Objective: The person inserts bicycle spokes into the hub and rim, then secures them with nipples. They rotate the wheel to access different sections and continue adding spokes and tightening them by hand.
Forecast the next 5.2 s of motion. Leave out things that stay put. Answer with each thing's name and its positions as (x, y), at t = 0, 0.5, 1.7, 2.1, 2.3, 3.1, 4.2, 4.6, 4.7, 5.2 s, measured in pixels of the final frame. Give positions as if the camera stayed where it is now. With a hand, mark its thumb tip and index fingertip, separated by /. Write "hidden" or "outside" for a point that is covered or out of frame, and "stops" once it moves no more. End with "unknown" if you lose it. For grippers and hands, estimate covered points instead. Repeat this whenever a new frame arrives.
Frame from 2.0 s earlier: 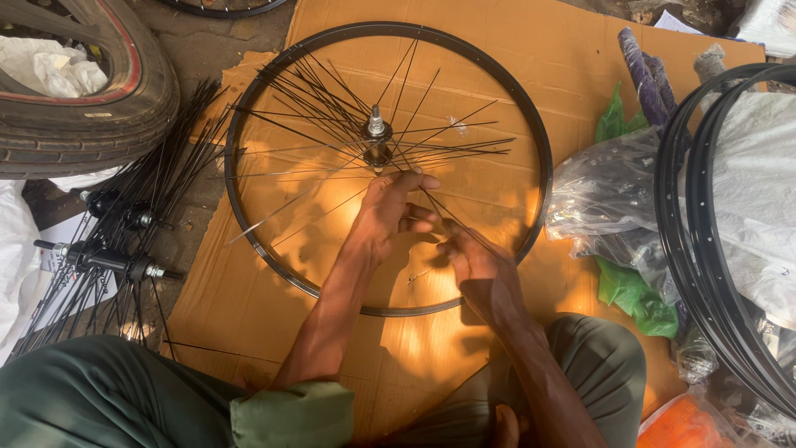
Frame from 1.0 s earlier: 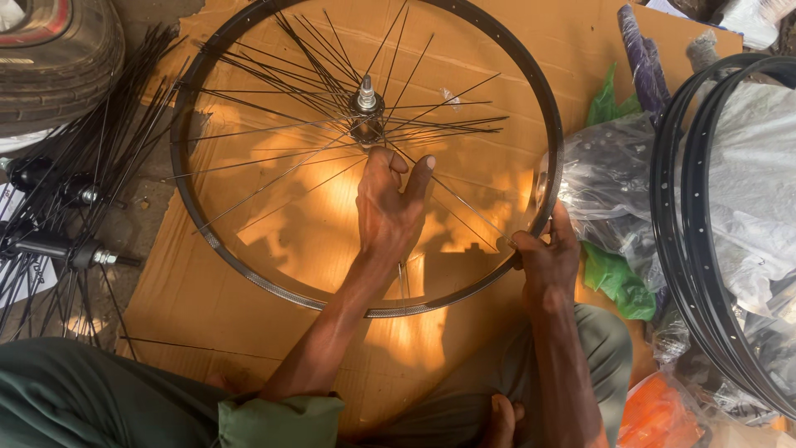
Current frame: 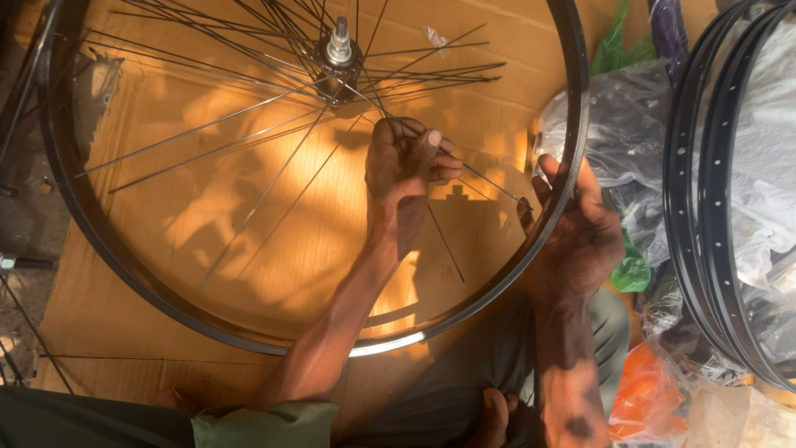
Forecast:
black bicycle rim: (313, 106) (304, 98) (295, 87) (296, 95) (299, 96) (295, 92) (293, 93) (303, 114) (301, 113) (309, 120)
black hub with spokes: (338, 65) (338, 57) (335, 59) (323, 71) (328, 72) (323, 71) (374, 28) (372, 76) (373, 81) (379, 99)
thin black spoke: (442, 152) (447, 145) (436, 136) (430, 139) (432, 138) (431, 139) (472, 109) (485, 125) (489, 129) (491, 135)
thin black spoke: (417, 187) (418, 170) (416, 167) (412, 166) (413, 163) (413, 164) (446, 136) (442, 147) (442, 147) (447, 157)
left hand: (433, 131)/(427, 135) (436, 119)/(431, 128) (424, 115)/(425, 123) (415, 114)/(422, 123) (418, 113)/(426, 123) (412, 108)/(421, 119) (494, 210)/(483, 210) (495, 204)/(489, 212) stops
right hand: (584, 199)/(569, 154) (580, 192)/(572, 146) (537, 215)/(546, 200) (520, 214)/(531, 209) (521, 215)/(532, 208) (521, 208)/(530, 200) (558, 181)/(565, 161) (620, 433)/(619, 420) (574, 437)/(572, 428) (551, 442)/(549, 438)

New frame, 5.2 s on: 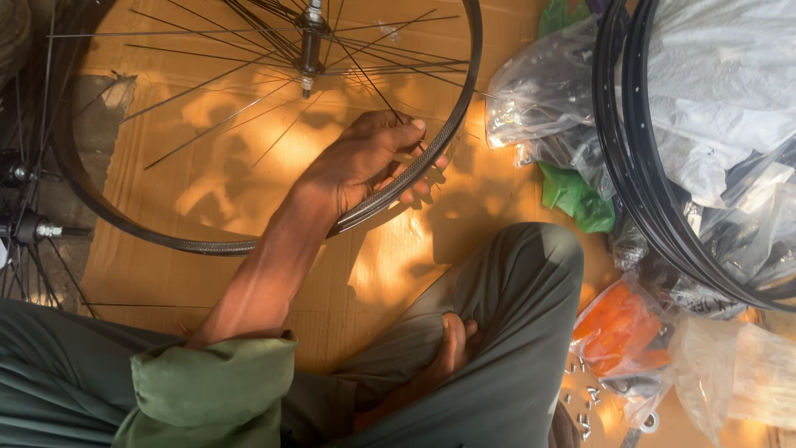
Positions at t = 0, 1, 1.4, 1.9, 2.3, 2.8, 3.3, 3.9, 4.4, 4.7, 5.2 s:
black hub with spokes: (311, 44) (306, 43) (306, 42) (307, 38) (308, 38) (303, 32) (303, 36) (288, 31) (295, 38) (296, 39) (302, 34)
thin black spoke: (408, 67) (402, 74) (402, 75) (403, 77) (406, 82) (398, 79) (398, 79) (389, 57) (397, 59) stops
thin black spoke: (377, 91) (372, 93) (371, 96) (369, 94) (370, 95) (367, 94) (366, 97) (366, 76) (376, 78) stops
handful of silver spoke nipples: hidden (494, 149) (494, 138) (490, 144) (494, 147) (482, 143) (490, 140) (477, 154) (457, 170) (455, 171) (467, 180)
left hand: (422, 121)/(425, 141) (417, 129)/(416, 147) (415, 129)/(414, 148) (415, 133)/(412, 154) (413, 136)/(410, 156) (411, 135)/(410, 158) (409, 131)/(409, 157) (423, 108)/(418, 124) (436, 113)/(431, 125) (434, 114)/(425, 126) (437, 121)/(428, 128)
right hand: (536, 374)/(535, 372) (496, 122)/(492, 120) (491, 117)/(492, 109) (484, 117)/(483, 111) (496, 114)/(491, 114) (494, 105)/(479, 108) (499, 108)/(485, 105) (483, 145)/(483, 134) (465, 158)/(470, 152) (460, 160)/(465, 155) (489, 140)/(463, 144)

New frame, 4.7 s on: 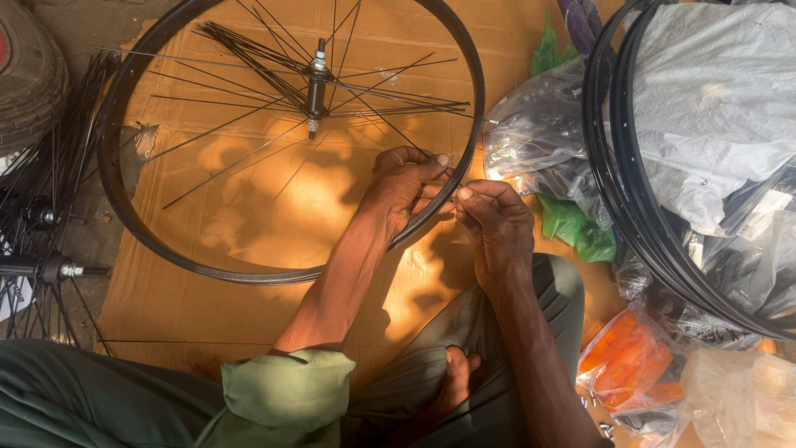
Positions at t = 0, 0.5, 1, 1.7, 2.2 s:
black hub with spokes: (316, 91) (321, 87) (318, 88) (312, 74) (315, 81)
thin black spoke: (388, 124) (391, 125) (390, 127) (400, 142) (392, 133)
handful of silver spoke nipples: (463, 205) (475, 214) (469, 215) (447, 233) hidden
left hand: (442, 153)/(433, 164) (445, 160)/(436, 166) (441, 160)/(431, 166) (327, 76)/(346, 103) (291, 92)/(286, 66)
right hand: (467, 195)/(471, 191) (494, 177)/(469, 180) (470, 191)/(472, 182) (430, 208)/(441, 188) (442, 215)/(449, 186)

